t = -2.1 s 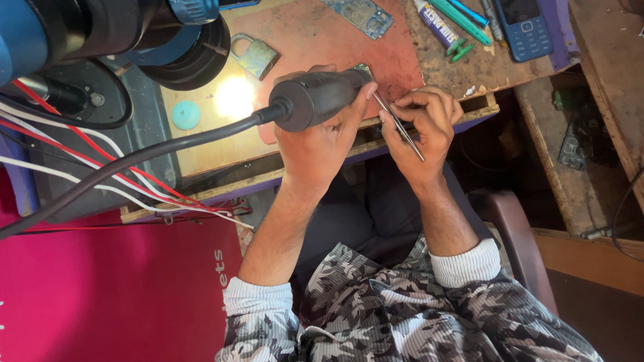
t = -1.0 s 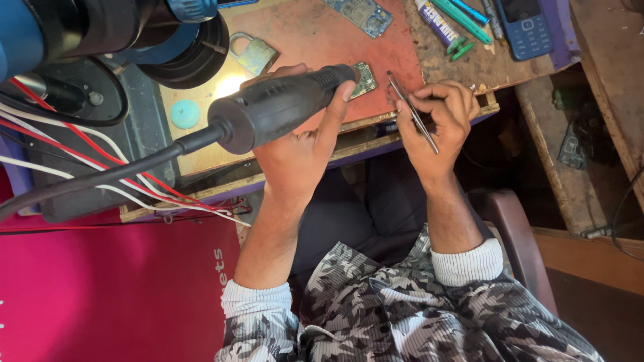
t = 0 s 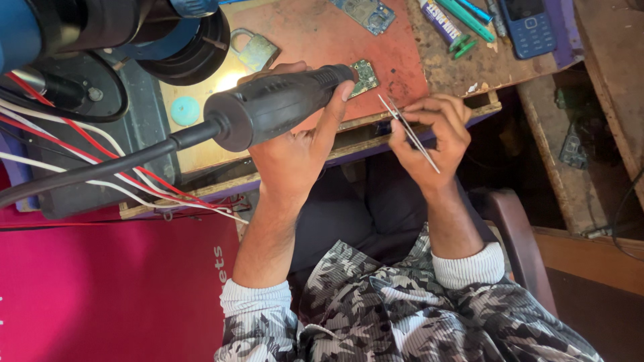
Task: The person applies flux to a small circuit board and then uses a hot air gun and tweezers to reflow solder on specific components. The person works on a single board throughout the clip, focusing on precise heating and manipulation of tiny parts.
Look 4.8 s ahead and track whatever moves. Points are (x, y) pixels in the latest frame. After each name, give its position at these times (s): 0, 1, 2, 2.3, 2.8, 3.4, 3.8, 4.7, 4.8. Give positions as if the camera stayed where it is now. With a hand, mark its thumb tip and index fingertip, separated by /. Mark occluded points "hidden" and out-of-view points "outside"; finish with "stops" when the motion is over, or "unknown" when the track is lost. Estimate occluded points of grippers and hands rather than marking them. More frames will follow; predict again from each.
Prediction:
black hot air gun: (278, 103) (293, 104) (317, 98) (318, 97) (321, 97) (319, 97) (318, 96) (311, 97) (312, 97)
metal tweezers: (410, 133) (390, 126) stops
left hand: (347, 89)/(314, 78) (360, 91)/(332, 79) (372, 92)/(337, 77) (372, 90)/(339, 78) (374, 91)/(341, 79) (371, 88)/(338, 78) (371, 89)/(341, 81) (367, 88)/(337, 81) (367, 88)/(335, 80)
right hand: (393, 121)/(408, 117) (374, 115)/(386, 113) stops

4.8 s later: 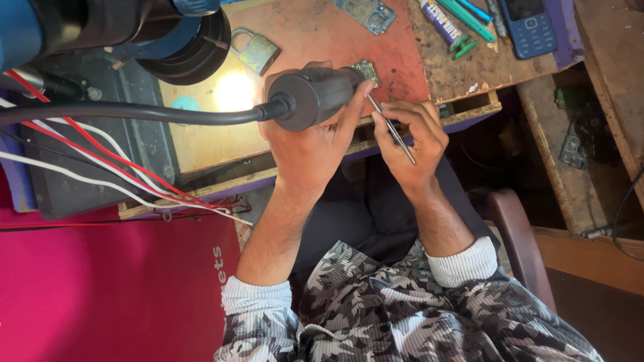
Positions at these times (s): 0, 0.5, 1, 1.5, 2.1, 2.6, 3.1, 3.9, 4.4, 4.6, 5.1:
black hot air gun: (313, 97) (302, 98) (296, 103) (297, 105) (301, 104) (311, 102) (315, 95) (313, 96) (314, 96) stops
metal tweezers: (391, 128) (414, 140) (400, 147) (390, 128) stops
right hand: (375, 115)/(388, 113) (397, 125)/(414, 122) (388, 137)/(400, 128) (375, 118)/(389, 112) stops

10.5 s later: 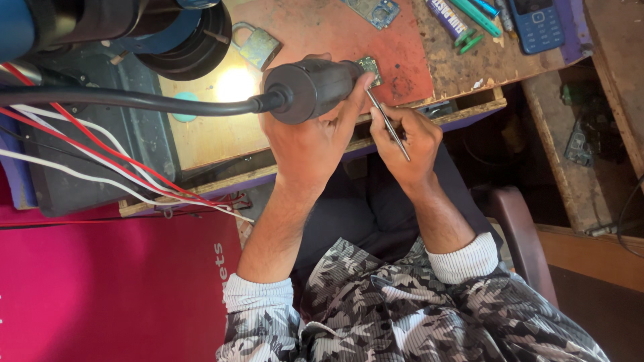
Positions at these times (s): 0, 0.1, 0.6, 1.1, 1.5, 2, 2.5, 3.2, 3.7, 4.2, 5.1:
metal tweezers: (387, 124) (387, 124) (387, 125) (386, 125) (385, 125) (385, 128) (387, 130) (399, 128) (426, 120) stops
left hand: (369, 81)/(337, 71) (370, 82)/(338, 72) (369, 80)/(338, 74) (370, 80)/(334, 70) (369, 82)/(333, 70) (365, 86)/(330, 70) (363, 86)/(337, 76) (363, 87)/(335, 77) (366, 88)/(330, 69) (367, 86)/(328, 69) (364, 83)/(324, 68)
right hand: (374, 112)/(386, 107) (374, 112)/(386, 107) (373, 113)/(384, 108) (373, 112)/(386, 108) (373, 113)/(384, 109) (371, 115)/(384, 112) (373, 116)/(386, 112) (385, 114)/(398, 112) (414, 111)/(426, 108) stops

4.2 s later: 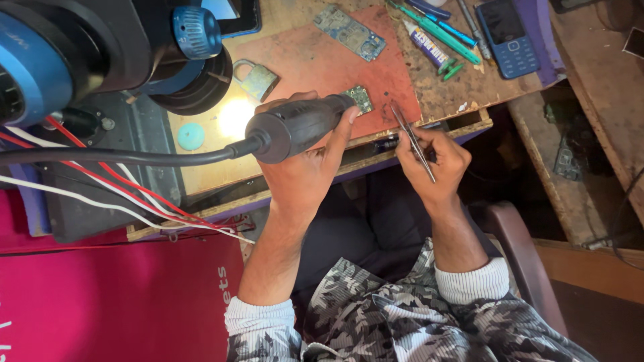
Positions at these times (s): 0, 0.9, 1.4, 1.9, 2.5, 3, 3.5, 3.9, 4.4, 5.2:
metal tweezers: (414, 142) (414, 142) (388, 150) (383, 146) stops
right hand: (402, 134)/(416, 129) (402, 133)/(416, 129) (376, 143)/(388, 136) (370, 138)/(381, 131) stops

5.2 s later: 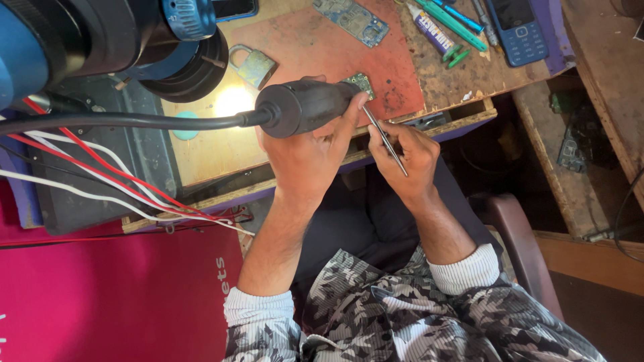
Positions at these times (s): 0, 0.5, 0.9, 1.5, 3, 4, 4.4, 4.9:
black hot air gun: (304, 108) (303, 108) (301, 109) (297, 112) stops
metal tweezers: (384, 140) (386, 140) (386, 140) (398, 143) (459, 84) (455, 82) (450, 82) (482, 68)
flux paste syringe with green plunger: (435, 33) (435, 33) (435, 33) (435, 33) (414, 92) (409, 90) (406, 91) (445, 61)
right hand: (371, 130)/(383, 123) (372, 129)/(384, 122) (372, 129)/(385, 123) (384, 129)/(395, 123) (447, 81)/(453, 69) (442, 81)/(450, 67) (437, 82)/(445, 68) (464, 65)/(480, 50)

